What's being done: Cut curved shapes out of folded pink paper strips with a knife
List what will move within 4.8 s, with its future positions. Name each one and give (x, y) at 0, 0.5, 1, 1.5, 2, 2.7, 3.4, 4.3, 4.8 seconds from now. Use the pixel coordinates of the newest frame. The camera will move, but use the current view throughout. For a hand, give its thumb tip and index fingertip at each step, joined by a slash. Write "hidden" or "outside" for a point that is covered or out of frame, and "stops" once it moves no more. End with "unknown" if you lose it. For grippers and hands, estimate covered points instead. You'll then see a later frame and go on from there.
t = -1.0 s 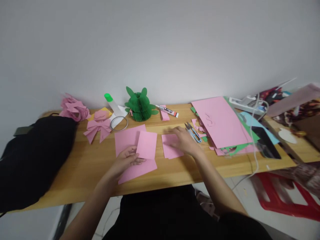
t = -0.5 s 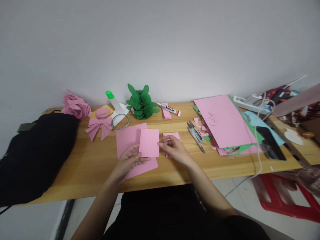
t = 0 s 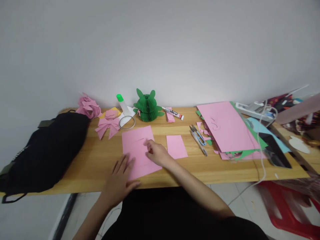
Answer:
large pink paper sheet: (138, 151) (139, 161) (159, 156) (201, 139) (230, 127) (228, 126) stops
small pink paper square: (141, 151) (143, 161) (163, 158) (203, 138) (234, 123) hidden hidden hidden (221, 121)
curved pink paper template: hidden hidden hidden hidden hidden hidden hidden (199, 123) (191, 143)
left hand: (139, 178)/(134, 159) (127, 188)/(136, 174) (146, 196)/(143, 174) (137, 180)/(138, 166) (135, 173)/(136, 161) stops
right hand: (148, 154)/(143, 147) (150, 156)/(161, 169) (169, 156)/(170, 154) unknown

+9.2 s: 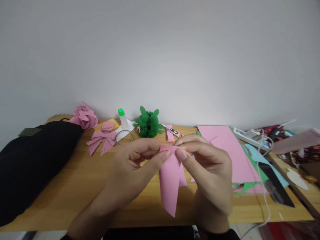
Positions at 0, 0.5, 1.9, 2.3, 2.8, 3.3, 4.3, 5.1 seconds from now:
small pink paper square: (170, 178) (170, 179) (173, 185) (176, 179) (163, 202) outside (187, 225) (187, 223)
left hand: (175, 156)/(178, 155) (174, 155)/(176, 155) (166, 146)/(171, 157) (182, 158)/(186, 155) (177, 177)/(176, 184) (187, 214)/(191, 227) (194, 212)/(200, 225) (188, 211)/(196, 224)
right hand: (177, 151)/(175, 153) (177, 151)/(174, 153) (176, 151)/(175, 157) (189, 149)/(186, 159) (187, 181)/(193, 199) (213, 207)/(217, 233) (229, 214)/outside (227, 209)/(233, 230)

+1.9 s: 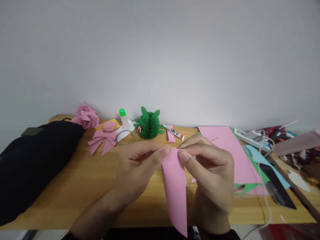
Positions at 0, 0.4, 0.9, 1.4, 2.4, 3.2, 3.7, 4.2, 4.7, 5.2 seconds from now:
small pink paper square: (175, 185) (179, 180) (165, 204) outside (191, 230) (191, 228) (186, 227) (177, 233) (174, 230) (174, 238)
left hand: (168, 147)/(173, 158) (184, 159)/(188, 155) (179, 178)/(178, 184) (190, 214)/(194, 228) (197, 213)/(204, 226) (191, 212)/(199, 225) (184, 205)/(191, 212) (173, 209)/(181, 221) (168, 206)/(174, 217) (170, 209)/(180, 220)
right hand: (178, 152)/(177, 158) (191, 150)/(188, 160) (190, 182)/(195, 200) (216, 208)/(220, 234) (232, 215)/outside (230, 210)/(236, 231) (207, 208)/(207, 221) (198, 213)/(196, 230) (195, 204)/(199, 221) (191, 214)/(196, 231)

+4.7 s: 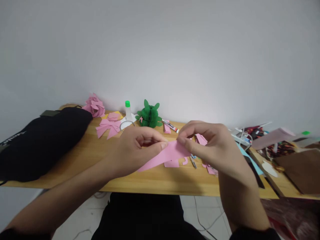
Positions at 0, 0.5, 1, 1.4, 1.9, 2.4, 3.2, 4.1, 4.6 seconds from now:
small pink paper square: (167, 153) (167, 154) (167, 150) (174, 145) (177, 159) (157, 199) (155, 160) stops
curved pink paper template: (186, 160) (186, 160) (186, 160) (186, 160) (186, 160) (186, 160) (182, 156) (155, 154) (153, 154)
left hand: (164, 143)/(168, 151) (166, 143)/(171, 148) (157, 144)/(159, 152) (148, 135)/(150, 139) (150, 155)/(152, 160) (156, 192)/(156, 199) (153, 164)/(151, 153) (150, 169)/(152, 153) (149, 168)/(152, 154)
right hand: (180, 139)/(181, 146) (177, 140)/(179, 147) (181, 138)/(186, 146) (188, 136)/(192, 143) (192, 148)/(195, 155) (166, 184)/(167, 187) (182, 157)/(184, 161) (156, 159)/(157, 159) (157, 161)/(155, 161)

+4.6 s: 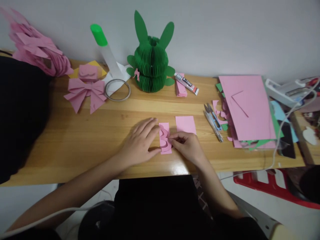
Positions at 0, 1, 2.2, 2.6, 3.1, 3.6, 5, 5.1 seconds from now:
left hand: (159, 147)/(160, 130) (158, 149)/(162, 131) (160, 147)/(161, 130) (160, 147)/(160, 130) (159, 141)/(161, 130) (156, 138)/(162, 131) (156, 142)/(165, 137) (156, 142)/(165, 138)
right hand: (169, 140)/(166, 140) (168, 140)/(165, 139) (167, 140)/(165, 139) (165, 144)/(162, 138) (167, 145)/(162, 138) (164, 146)/(162, 138) (171, 150)/(165, 142) (171, 152)/(166, 143)

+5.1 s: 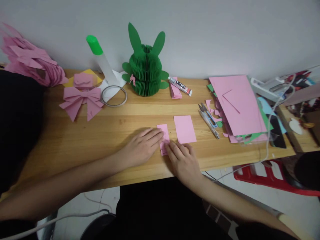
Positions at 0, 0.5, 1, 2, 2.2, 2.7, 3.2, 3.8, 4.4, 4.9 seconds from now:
clear gray pen-style knife: (210, 125) (210, 125) (206, 119) (181, 124) (181, 124) (182, 124) (184, 125) (186, 126) stops
right hand: (172, 152)/(166, 144) (185, 136)/(180, 132) (209, 121)/(203, 113) (167, 122)/(163, 126) (166, 122)/(162, 125) (167, 122)/(163, 126) (168, 123)/(164, 126) stops

